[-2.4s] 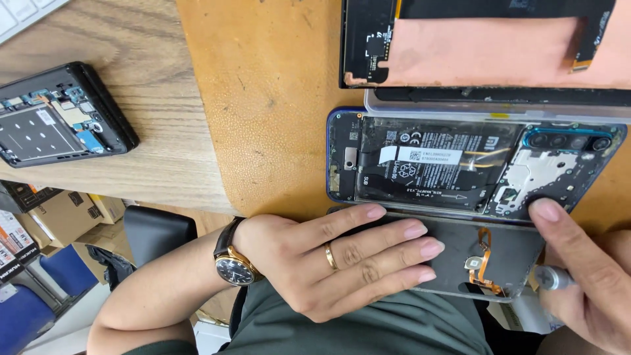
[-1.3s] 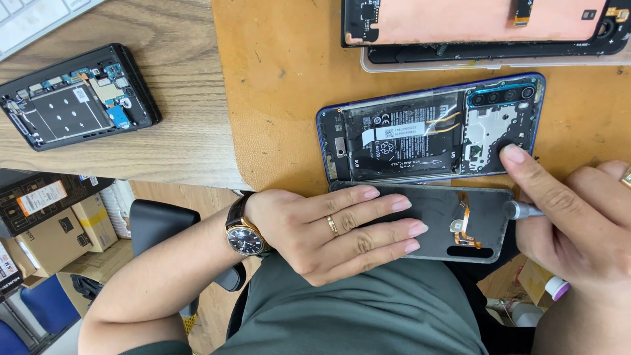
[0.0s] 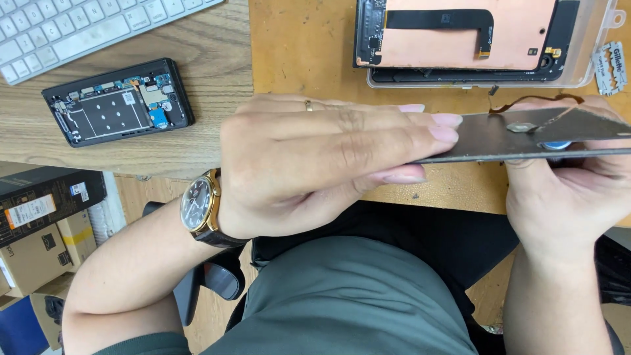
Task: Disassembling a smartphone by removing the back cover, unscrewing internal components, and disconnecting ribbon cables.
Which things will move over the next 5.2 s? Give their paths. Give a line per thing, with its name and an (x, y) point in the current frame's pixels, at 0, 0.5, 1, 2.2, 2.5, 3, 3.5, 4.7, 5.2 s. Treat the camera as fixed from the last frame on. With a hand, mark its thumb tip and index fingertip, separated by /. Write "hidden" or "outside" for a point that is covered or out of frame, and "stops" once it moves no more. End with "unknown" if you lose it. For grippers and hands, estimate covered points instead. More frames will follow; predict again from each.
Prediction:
blue smartphone with exposed battery: (554, 146) (494, 126) (494, 140) (527, 115) (404, 136) (509, 209) (473, 202) (490, 200) (445, 204)
phone back cover with fingerprint ribbon cable: (493, 136) (534, 113) (559, 220) (531, 174) (534, 155) (565, 238) (580, 253) hidden hidden
gray precision screwdriver: (572, 161) outside outside outside outside (510, 348) hidden outside outside
strip of clear tape: hidden (483, 125) (486, 141) (565, 117) (561, 131) (554, 162) (545, 203) hidden hidden
left hand: (407, 167)/(439, 140) (438, 145)/(473, 108) (479, 276)/(513, 255) (468, 237)/(464, 41) (446, 168)/(453, 83) (463, 228)/(531, 201) (458, 229)/(483, 191) (424, 249)/(469, 219) (423, 271)/(454, 325)
right hand: (499, 118)/(518, 119) (576, 139)/(593, 124) (589, 134)/(590, 120) (628, 123)/outside outside (557, 291)/(576, 207) (551, 291)/(539, 242) unknown

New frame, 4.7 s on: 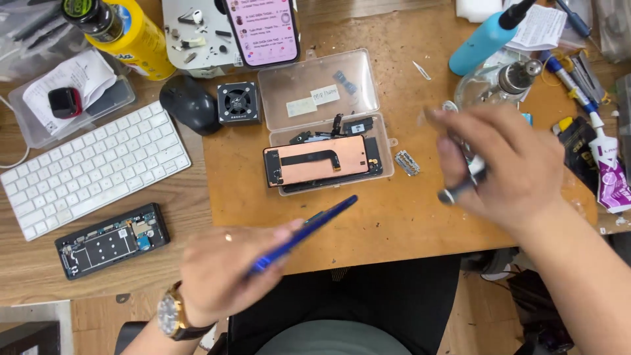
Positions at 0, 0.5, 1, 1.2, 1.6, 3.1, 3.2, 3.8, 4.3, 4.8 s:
blue smartphone with exposed battery: (306, 232) (319, 248) (312, 236) (315, 229) (307, 227) (288, 242) (288, 245) (303, 238) (314, 232) (313, 235)
gray precision screwdriver: (463, 185) (457, 191) (451, 196) (449, 198) (428, 244) (336, 225) (340, 225) (411, 240) (377, 233) (370, 232)
strip of clear tape: hidden hidden hidden hidden hidden (308, 213) (310, 212) (322, 208) stops
left hand: (284, 259)/(287, 237) (326, 296)/(321, 304) (307, 255)/(329, 224) (248, 220)/(319, 222) (313, 258)/(300, 214) (290, 248)/(278, 204) (292, 247)/(276, 206) (299, 260)/(297, 224) (313, 254)/(308, 215) (313, 256)/(308, 216)

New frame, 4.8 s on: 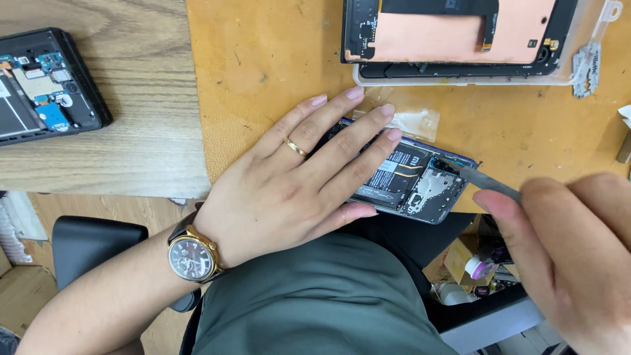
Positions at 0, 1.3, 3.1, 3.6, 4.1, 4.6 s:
blue smartphone with exposed battery: (396, 173) (447, 185) (392, 230) (468, 248) (492, 215) (490, 212)
gray precision screwdriver: (493, 184) (509, 172) hidden hidden hidden (629, 223)
left hand: (382, 205)/(395, 132) (461, 200)/(462, 144) (384, 233)/(405, 223) (456, 238)/(470, 237) (484, 211)/(499, 207) (483, 210)/(496, 208)
right hand: (488, 198)/(548, 224) (535, 191)/(524, 187) unknown

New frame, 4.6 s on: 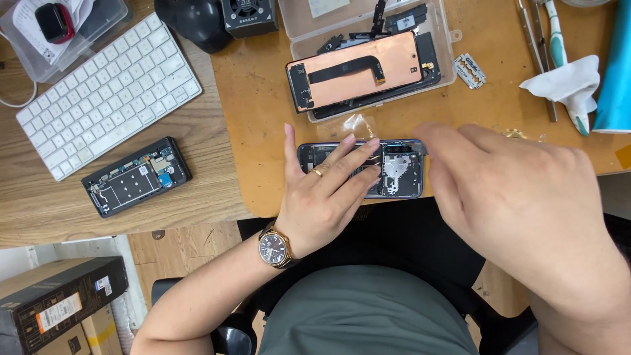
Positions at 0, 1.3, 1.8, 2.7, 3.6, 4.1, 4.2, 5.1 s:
blue smartphone with exposed battery: (362, 170) (379, 167) (381, 169) (390, 165) (360, 164) (360, 164) (360, 164) (382, 173)
gray precision screwdriver: (419, 148) (442, 143) (450, 144) (448, 137) (443, 141) (423, 144) (423, 148) (431, 145)
left hand: (370, 174)/(376, 170) (390, 116)/(378, 133) (385, 119)/(381, 129) (408, 111)/(393, 125) (376, 78)/(374, 102) (387, 97)/(373, 119) (384, 104)/(373, 120) (410, 128)/(428, 100)
right hand: (434, 144)/(431, 135) (447, 149)/(455, 140) (446, 145)/(459, 143) (453, 142)/(473, 148) (446, 147)/(459, 143) (430, 150)/(438, 143) (429, 155)/(440, 145) (438, 146)/(448, 149)

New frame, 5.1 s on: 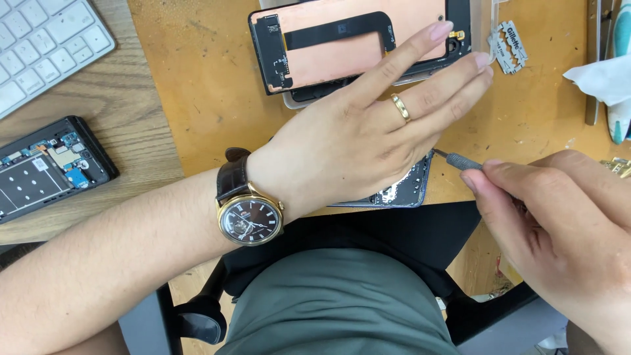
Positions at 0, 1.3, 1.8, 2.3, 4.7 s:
blue smartphone with exposed battery: (389, 192) (372, 195) (368, 197) (377, 200) (377, 200)
gray precision screwdriver: (465, 164) hidden hidden hidden (487, 201)
left hand: (438, 135)/(466, 91) (408, 124)/(461, 88) (391, 114)/(472, 94) (396, 93)/(541, 139) outside/(390, 323)

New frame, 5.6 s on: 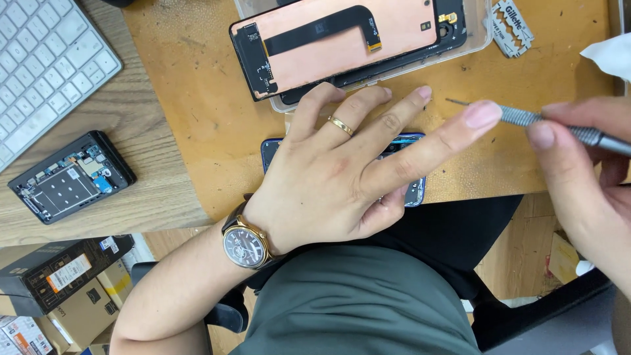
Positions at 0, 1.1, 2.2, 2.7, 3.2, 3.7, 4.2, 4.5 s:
blue smartphone with exposed battery: (389, 163) (337, 169) (337, 165) (323, 167) (316, 166) (318, 164) (322, 165) (323, 166)
gray precision screwdriver: (562, 128) (424, 186) (381, 192) (368, 197) (366, 193) (369, 224) (383, 220) (382, 222)
left hand: (390, 166)/(473, 123) (352, 203)/(358, 176) (336, 200)/(331, 194) (312, 257)/(301, 235) (299, 227)/(296, 225) (290, 201)/(313, 196) (299, 229)/(285, 223) (312, 219)/(297, 213)
right hand: (535, 129)/(543, 118) (425, 205)/(406, 168) (394, 200)/(405, 205) (355, 212)/(424, 239) (384, 237)/(403, 230) (394, 250)/(374, 229) (397, 232)/(398, 224) (396, 234)/(396, 221)

